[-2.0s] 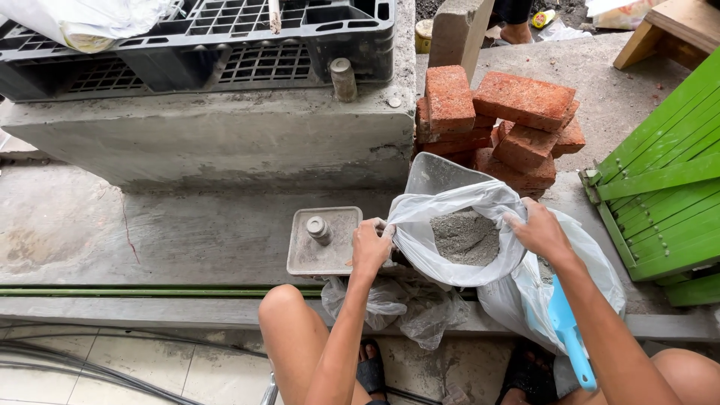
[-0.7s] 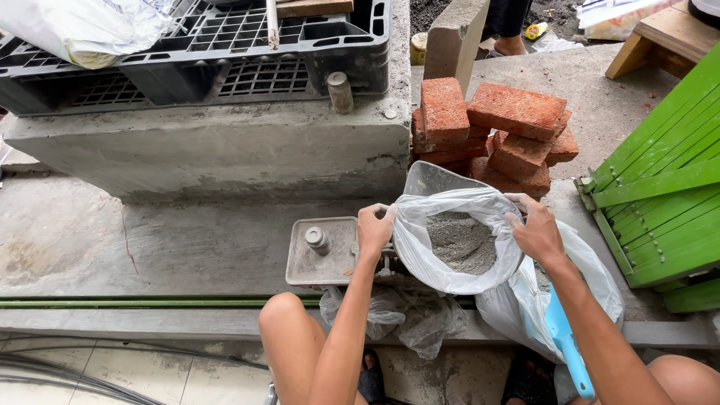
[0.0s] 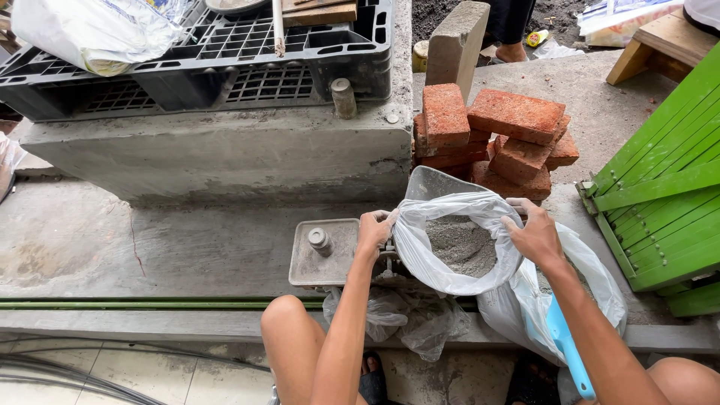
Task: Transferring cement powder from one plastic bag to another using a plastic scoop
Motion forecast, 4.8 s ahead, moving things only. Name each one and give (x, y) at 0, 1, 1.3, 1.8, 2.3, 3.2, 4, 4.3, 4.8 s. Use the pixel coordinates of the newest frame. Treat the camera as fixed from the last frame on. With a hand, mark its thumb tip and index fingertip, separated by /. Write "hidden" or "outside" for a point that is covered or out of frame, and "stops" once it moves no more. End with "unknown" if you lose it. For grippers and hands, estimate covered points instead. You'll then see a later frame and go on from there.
left hand: (397, 212)/(397, 217) (426, 209)/(424, 181) (417, 208)/(412, 189) (422, 208)/(410, 178) (421, 209)/(410, 184) (420, 209)/(410, 188) (416, 208)/(411, 189) stops
right hand: (505, 220)/(506, 203) (468, 222)/(466, 212) (471, 223)/(470, 201) (470, 222)/(478, 192) (482, 229)/(491, 192) (474, 215)/(488, 190) (480, 218)/(491, 194) (482, 214)/(492, 193) (485, 210)/(494, 194)

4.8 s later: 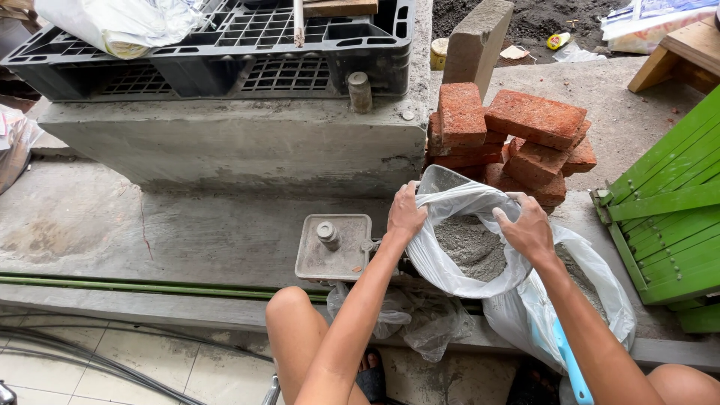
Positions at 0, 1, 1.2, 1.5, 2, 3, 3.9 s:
left hand: (423, 206)/(419, 188) (433, 219)/(402, 193) (428, 232)/(403, 222) (403, 226)/(397, 231) (402, 232)/(395, 230) (402, 233)/(397, 237) (414, 269)/(408, 280)
right hand: (496, 213)/(507, 197) (509, 218)/(514, 210) (491, 220)/(512, 209) (507, 226)/(516, 208) (510, 222)/(518, 200) (508, 227)/(519, 206) (508, 227)/(520, 207)

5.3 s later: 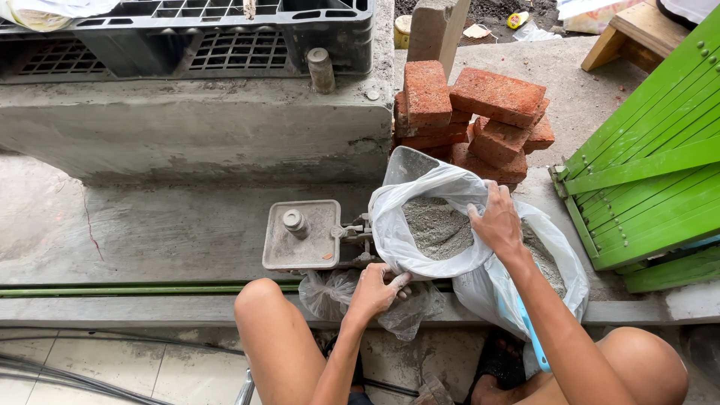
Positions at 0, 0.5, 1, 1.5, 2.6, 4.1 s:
left hand: (411, 276)/(410, 281) (402, 237)/(381, 240) (374, 239)/(370, 238) (382, 209)/(378, 189) (385, 228)/(376, 257) (412, 279)/(407, 287)
right hand: (473, 207)/(484, 186) (464, 210)/(468, 190) (488, 217)/(487, 200) (495, 209)/(491, 198) (495, 234)/(502, 214) (495, 269)/(501, 271)

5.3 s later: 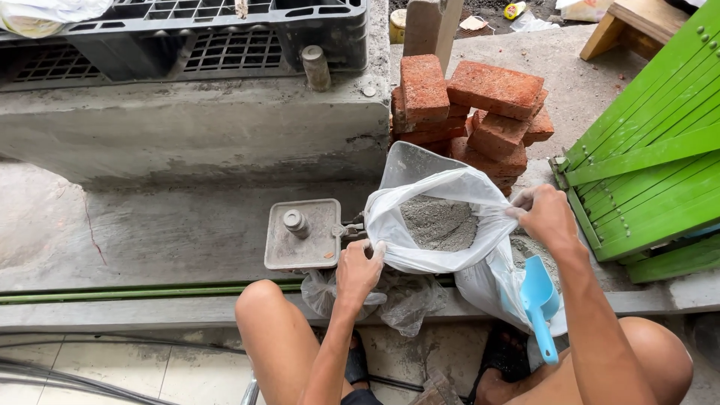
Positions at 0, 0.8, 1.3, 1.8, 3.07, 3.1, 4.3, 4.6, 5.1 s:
left hand: (378, 243)/(375, 262) (361, 220)/(357, 231) (384, 218)/(368, 230) (371, 224)/(364, 231) (407, 266)/(405, 269) (406, 265)/(405, 269) (432, 267)/(434, 286) (433, 271)/(430, 290) (433, 273)/(429, 289)
right hand: (509, 214)/(510, 211) (508, 194)/(508, 195) (494, 192)/(498, 188) (503, 187)/(504, 187) (504, 243)/(511, 242) (504, 243)/(511, 242) (490, 253)/(511, 256) (491, 255)/(513, 257) (496, 258)/(506, 260)

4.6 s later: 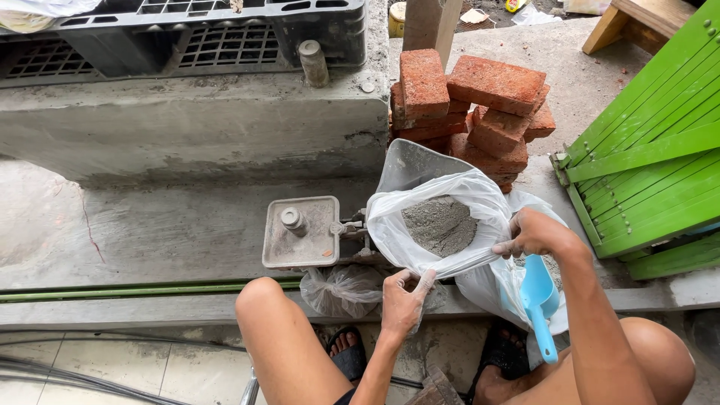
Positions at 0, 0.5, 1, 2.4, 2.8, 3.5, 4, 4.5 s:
left hand: (434, 271)/(430, 290) (433, 273)/(430, 288) (433, 273)/(429, 285) (391, 250)/(368, 247) (369, 211)/(371, 220) (370, 205)/(373, 216) (399, 219)/(390, 216) (544, 304)/(530, 293)
right hand: (492, 254)/(514, 256) (497, 257)/(507, 259) (496, 259)/(507, 259) (506, 184)/(511, 176) (495, 189)/(497, 189) (495, 178)/(495, 176) (531, 205)/(536, 219) (534, 280)/(574, 305)

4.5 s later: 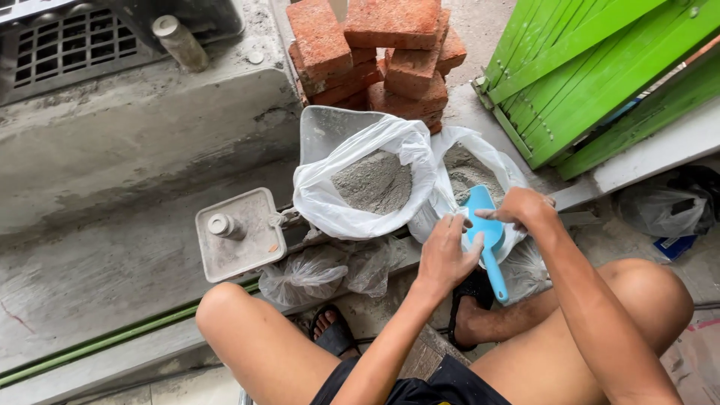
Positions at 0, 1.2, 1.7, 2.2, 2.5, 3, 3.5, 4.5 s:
blue plastic scoop: (485, 232) (523, 196) (517, 202) (499, 205) (492, 205) (492, 211) (497, 209) (526, 182)
left hand: (483, 237)/(470, 229) (456, 230)/(449, 204) (472, 247)/(475, 243) (477, 243)/(475, 242) (481, 246)/(482, 246) (480, 248)/(482, 248) (459, 236)/(459, 236) (435, 218)/(435, 206)
right hand: (473, 213)/(513, 225) (543, 204)/(546, 198) (530, 203)/(531, 205) (510, 208)/(513, 209) (499, 209)/(503, 212) (499, 212)/(507, 214) (515, 216)/(521, 215) (547, 184)/(562, 207)

